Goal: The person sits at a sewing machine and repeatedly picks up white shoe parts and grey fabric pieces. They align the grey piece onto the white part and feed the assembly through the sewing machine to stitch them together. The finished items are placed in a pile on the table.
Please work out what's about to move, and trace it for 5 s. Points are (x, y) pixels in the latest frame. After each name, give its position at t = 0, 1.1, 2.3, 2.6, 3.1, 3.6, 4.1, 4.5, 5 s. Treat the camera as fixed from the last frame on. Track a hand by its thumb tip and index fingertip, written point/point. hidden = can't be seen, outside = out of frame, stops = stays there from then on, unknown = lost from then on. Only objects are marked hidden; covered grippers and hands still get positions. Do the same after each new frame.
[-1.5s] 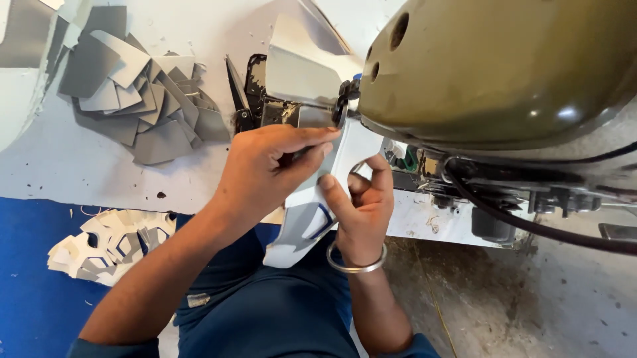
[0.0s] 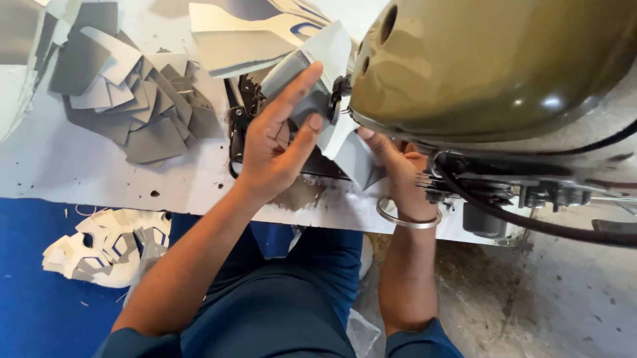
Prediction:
black scissors: (237, 124) (241, 134) (235, 142) (256, 125) (260, 134) stops
white shoe upper with grey panels: (254, 36) (239, 23) hidden hidden hidden hidden hidden hidden hidden
white shoe upper with grey panels: (326, 114) (313, 68) stops
white shoe upper with blue stripes: hidden hidden hidden outside outside outside outside (199, 245) (246, 269)
grey fabric piece: hidden hidden hidden hidden (142, 154) (300, 241) (313, 241) (366, 214) (326, 218)
left hand: (316, 127)/(312, 78) (267, 24)/outside unknown
right hand: (363, 133)/(376, 117) (247, 173)/(265, 163) (224, 172)/(235, 183) (243, 168)/(264, 161) (221, 216)/(224, 191) (300, 231)/(291, 232) (314, 240)/(308, 237) (355, 233)/(356, 226) (338, 235)/(341, 224)

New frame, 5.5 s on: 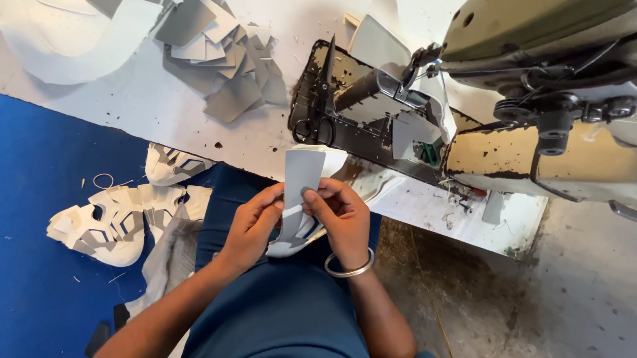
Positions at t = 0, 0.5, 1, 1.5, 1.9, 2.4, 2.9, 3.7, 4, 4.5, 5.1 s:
black scissors: (320, 101) (320, 101) (320, 101) (320, 101) (320, 101) (320, 101) (320, 101) (320, 101) (320, 101) (305, 110) (333, 70)
white shoe upper with grey panels: (386, 52) (386, 52) (386, 52) (386, 52) (386, 52) (386, 52) (386, 52) (386, 52) (386, 52) outside outside
white shoe upper with blue stripes: (307, 204) (308, 204) (312, 219) (363, 199) (380, 145) (378, 123) (384, 118) (391, 84) (378, 48) (385, 30) (385, 30)
grey fabric piece: (303, 177) (299, 182) (300, 199) (352, 175) (373, 110) (373, 88) (384, 65) (379, 50) (382, 40) (378, 31) (378, 31)
left hand: (280, 203)/(293, 186) (285, 209)/(294, 198) (292, 219)/(293, 195) (355, 192)/(372, 169) (382, 116)/(395, 97) (368, 114)/(382, 85) (385, 85)/(396, 56) (390, 79)/(401, 39) (391, 69)/(397, 28) outside outside
right hand: (310, 197)/(312, 184) (309, 203)/(341, 177) (309, 226)/(325, 215) (351, 212)/(363, 192) (376, 148)/(386, 129) (378, 126)/(405, 117) (390, 118)/(409, 101) (420, 114)/(438, 95) (419, 114)/(436, 97) (300, 125)/(320, 119) (310, 105)/(312, 105)

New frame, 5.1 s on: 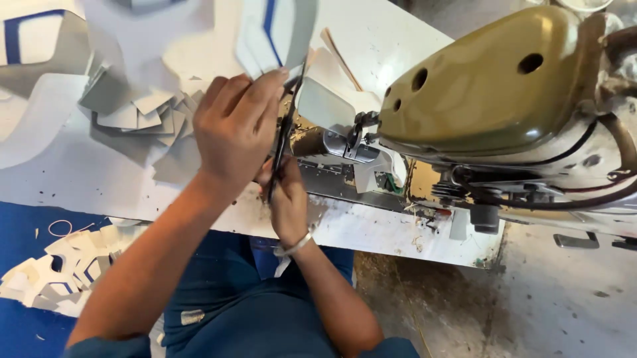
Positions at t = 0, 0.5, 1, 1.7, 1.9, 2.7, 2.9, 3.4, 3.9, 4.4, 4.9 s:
black scissors: (286, 129) (274, 145) (260, 148) (260, 143) stops
white shoe upper with grey panels: (239, 40) (277, 4) hidden hidden hidden hidden hidden hidden hidden hidden hidden
white shoe upper with blue stripes: hidden hidden outside outside outside (248, 260) (282, 259) (281, 267) (274, 276) (298, 299) (315, 315)
grey fabric piece: hidden hidden hidden (273, 229) (296, 241) (340, 268) (369, 245) (293, 258) (265, 251) (280, 289) (298, 308)
left hand: (282, 85)/(285, 66) (242, 25)/outside (182, 173)/(162, 159) (191, 194)/(185, 178) outside (194, 267)/(185, 248) (252, 274)/(238, 244) (252, 273)/(258, 249) (254, 280)/(262, 260) (267, 322)/(279, 296) (290, 341)/(297, 312)
right hand: (264, 173)/(267, 168) (259, 172)/(271, 181) (258, 192)/(275, 182) (289, 231)/(287, 218) (306, 233)/(302, 225) (353, 259)/(354, 256) (370, 257)/(372, 255) (303, 271)/(305, 256) (274, 274)/(278, 256) (295, 314)/(303, 295) (311, 327)/(320, 313)

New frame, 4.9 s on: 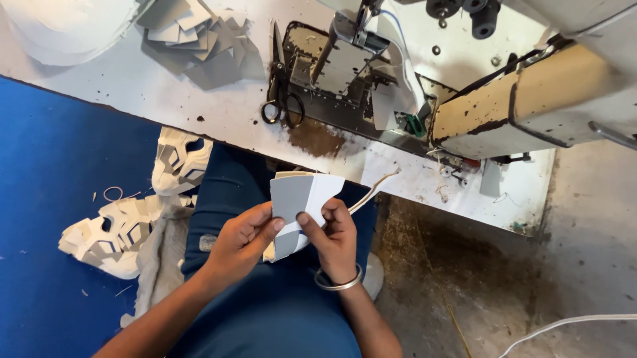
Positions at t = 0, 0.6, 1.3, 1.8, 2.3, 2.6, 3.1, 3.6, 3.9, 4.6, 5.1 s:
black scissors: (279, 85) (279, 85) (279, 85) (279, 85) (279, 85) (279, 85) (279, 85) (279, 85) (279, 85) (287, 131) (283, 131)
white shoe upper with blue stripes: (398, 55) (398, 55) (398, 55) (398, 55) (398, 55) (398, 55) (398, 55) (398, 55) (398, 55) outside outside
white shoe upper with blue stripes: (309, 214) (330, 204) (341, 105) (337, 82) (338, 82) (340, 77) (357, 65) (352, 42) (342, 16) stops
grey fabric piece: (291, 198) (314, 184) (336, 67) (341, 30) (338, 35) (344, 22) (338, 20) (338, 0) (331, 4) stops
left hand: (279, 227)/(290, 204) (319, 188)/(328, 162) (338, 67)/(349, 42) (342, 34)/(354, 18) (338, 40)/(345, 15) (345, 30)/(353, 2) (347, 28)/(357, 1) (354, 16)/outside (333, 24)/outside outside outside
right hand: (303, 218)/(313, 207) (322, 215)/(332, 205) (343, 100)/(363, 76) (344, 67)/(368, 50) (347, 79)/(373, 64) (357, 67)/(373, 56) (377, 60)/(392, 49) (400, 89)/(413, 72) (374, 68)/(391, 57) (278, 114)/(281, 122) (272, 89)/(275, 89)

